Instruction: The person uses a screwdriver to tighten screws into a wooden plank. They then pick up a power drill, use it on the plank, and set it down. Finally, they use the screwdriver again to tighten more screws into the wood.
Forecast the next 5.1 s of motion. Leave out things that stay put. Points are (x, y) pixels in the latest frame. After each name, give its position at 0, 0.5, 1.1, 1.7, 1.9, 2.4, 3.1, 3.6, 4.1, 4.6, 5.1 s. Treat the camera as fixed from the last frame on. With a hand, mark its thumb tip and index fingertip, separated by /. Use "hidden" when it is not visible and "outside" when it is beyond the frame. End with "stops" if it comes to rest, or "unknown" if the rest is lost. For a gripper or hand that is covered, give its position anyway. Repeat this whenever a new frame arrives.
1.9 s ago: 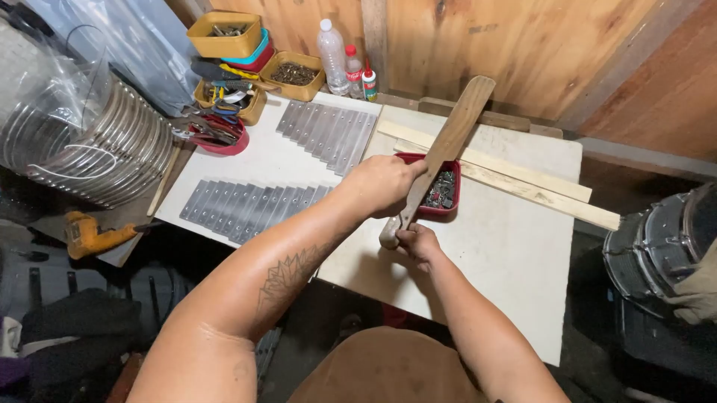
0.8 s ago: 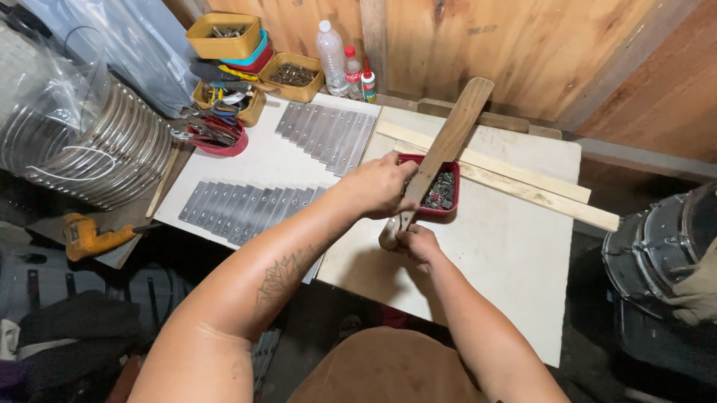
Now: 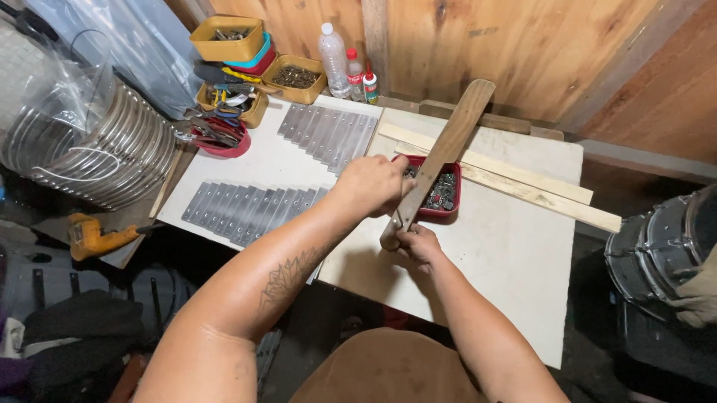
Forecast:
left hand: (422, 186)/(404, 173) (405, 211)/(412, 185) (400, 196)/(424, 176) (406, 200)/(425, 174) (410, 203)/(406, 177) (403, 205)/(421, 188) (406, 205)/(415, 190) (404, 205)/(418, 184) (398, 200)/(401, 179) (403, 192)/(393, 179) (410, 214)/(404, 182)

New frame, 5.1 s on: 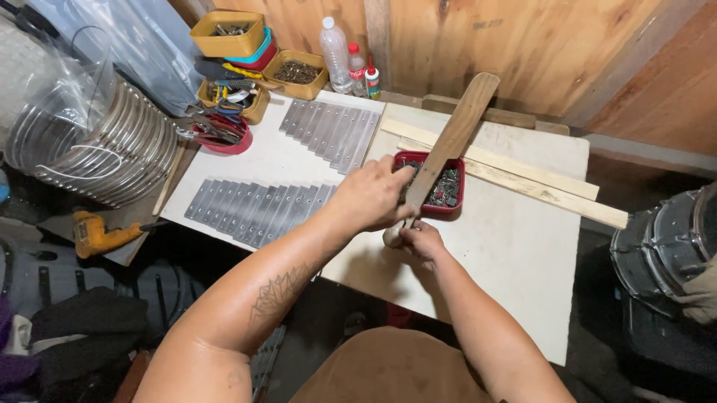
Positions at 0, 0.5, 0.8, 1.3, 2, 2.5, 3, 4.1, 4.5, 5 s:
left hand: (412, 210)/(406, 179) (388, 202)/(412, 180) (401, 190)/(398, 171) (400, 204)/(408, 172) (402, 198)/(418, 165) (408, 192)/(410, 161) (416, 179)/(411, 173) (408, 205)/(432, 176) (409, 194)/(411, 164) (392, 189)/(395, 167)

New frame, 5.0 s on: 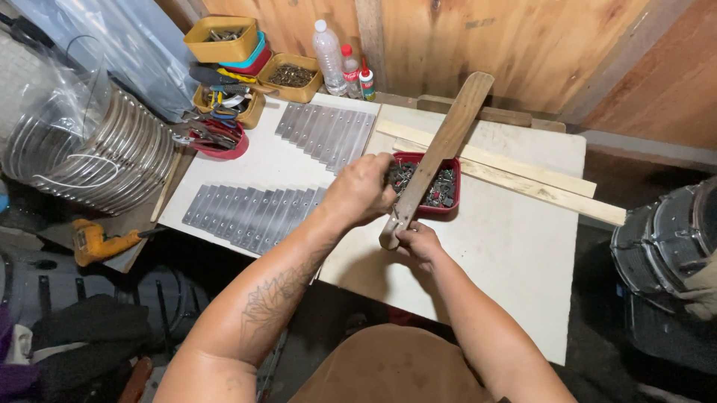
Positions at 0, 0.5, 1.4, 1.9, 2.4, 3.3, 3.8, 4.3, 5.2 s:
long paddle-shaped wooden plank: (440, 150) (440, 150) (439, 151) (439, 152) (439, 152) (440, 152) (447, 156) (449, 158) (470, 198)
black and yellow screwdriver: hidden (377, 177) (380, 177) hidden hidden hidden (344, 207) (380, 220) (353, 260)
left hand: (386, 191)/(389, 168) (377, 189)/(381, 168) (379, 190)/(383, 168) (389, 200)/(394, 180) (389, 200)/(395, 182) (402, 200)/(396, 187) (347, 224)/(334, 222) (408, 238)/(393, 228) (302, 215)/(343, 230)
right hand: (395, 232)/(401, 225) (395, 232)/(402, 225) (393, 233)/(402, 225) (393, 233)/(400, 227) (394, 229)/(405, 224) (397, 230)/(403, 227) (414, 234)/(420, 233) (428, 225)/(432, 225) (481, 202)/(467, 187)

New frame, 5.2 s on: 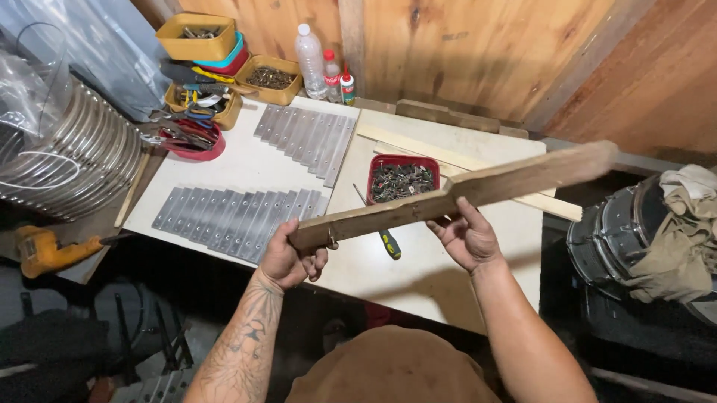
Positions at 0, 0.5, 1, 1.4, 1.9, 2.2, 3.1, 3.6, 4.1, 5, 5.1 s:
long paddle-shaped wooden plank: (454, 196) (471, 217) (467, 216) (462, 218) (458, 223) (464, 223) (483, 212) (499, 221) (503, 225) (513, 227) (527, 227)
left hand: (292, 214)/(332, 229) (345, 225)/(330, 195) (407, 237)/(391, 197) (389, 214)/(387, 200) (387, 218)/(385, 217) (395, 255)/(392, 253) (314, 221)/(326, 213) (331, 229)/(325, 208) (333, 241)/(329, 220) (407, 312)/(410, 279) (420, 307)/(424, 273)
right hand: (462, 200)/(449, 186) (456, 224)/(458, 199) (451, 222)/(452, 203) (446, 220)/(437, 215) (419, 217)/(414, 233) (424, 221)/(426, 225) (503, 220)/(501, 197) (520, 226)/(508, 200) (498, 236)/(507, 192) (525, 218)/(514, 202) (545, 216)/(530, 204)

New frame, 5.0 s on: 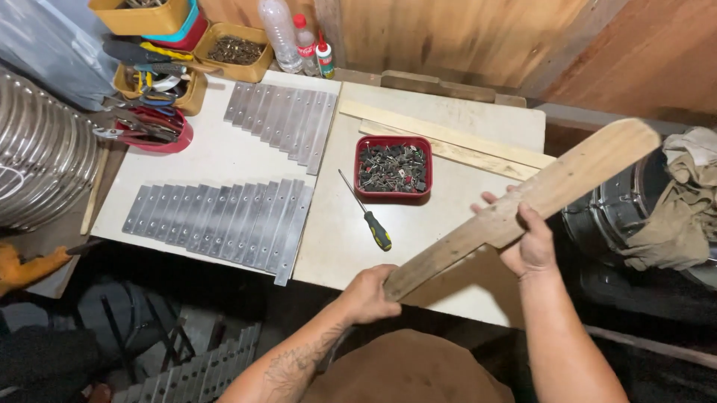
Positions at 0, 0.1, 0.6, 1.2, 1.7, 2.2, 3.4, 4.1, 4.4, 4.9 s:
long paddle-shaped wooden plank: (510, 215) (524, 215) (595, 244) (607, 259) (601, 266) (603, 271) (595, 222) (554, 223) (542, 232) (531, 229)
small metal screw: hidden hidden hidden hidden hidden hidden (478, 235) (451, 245) (448, 254) (434, 254)
left hand: (399, 310)/(402, 273) (413, 305)/(416, 267) (365, 160)/(370, 156) (367, 154)/(371, 148) (363, 161)/(364, 152) (365, 167)/(365, 151) (469, 236)/(468, 232) (449, 250)/(445, 247) (446, 260)/(446, 253) (434, 257)/(428, 255)
right hand: (522, 204)/(510, 186) (543, 201)/(527, 187) (659, 229)/(644, 208) (657, 252)/(643, 229) (643, 256)/(631, 233) (642, 261)/(628, 238) (617, 221)/(599, 188) (562, 224)/(549, 196) (545, 233)/(537, 210) (533, 229)/(525, 208)

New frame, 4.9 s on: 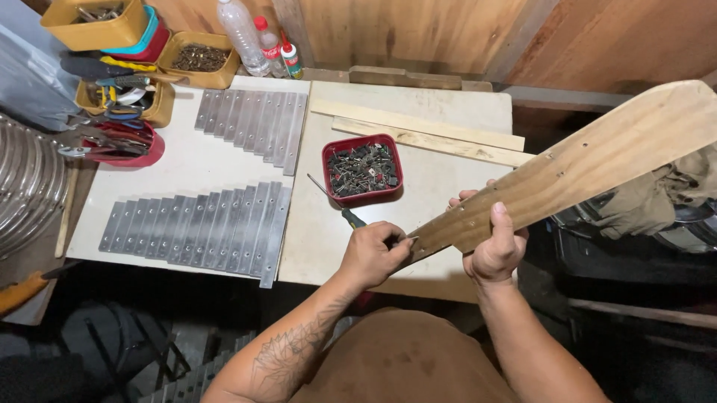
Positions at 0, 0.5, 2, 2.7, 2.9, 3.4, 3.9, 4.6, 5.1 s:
long paddle-shaped wooden plank: (499, 204) (489, 205) (557, 231) (561, 235) (566, 236) (562, 232) (563, 228) (569, 227) (549, 219)
left hand: (411, 241)/(405, 240) (402, 242)/(398, 243) (349, 178)/(354, 178) (376, 185)/(376, 173) (344, 173)/(355, 167) (353, 183)/(374, 177) (364, 177)/(360, 177) (375, 179)/(375, 183) (329, 191)/(334, 185)
right hand: (499, 203)/(492, 185) (486, 204)/(480, 184) (602, 219)/(592, 207) (603, 222)/(595, 210) (610, 226)/(600, 214) (601, 220)/(587, 210) (601, 216)/(592, 202) (609, 215)/(589, 210) (590, 203)/(578, 193)

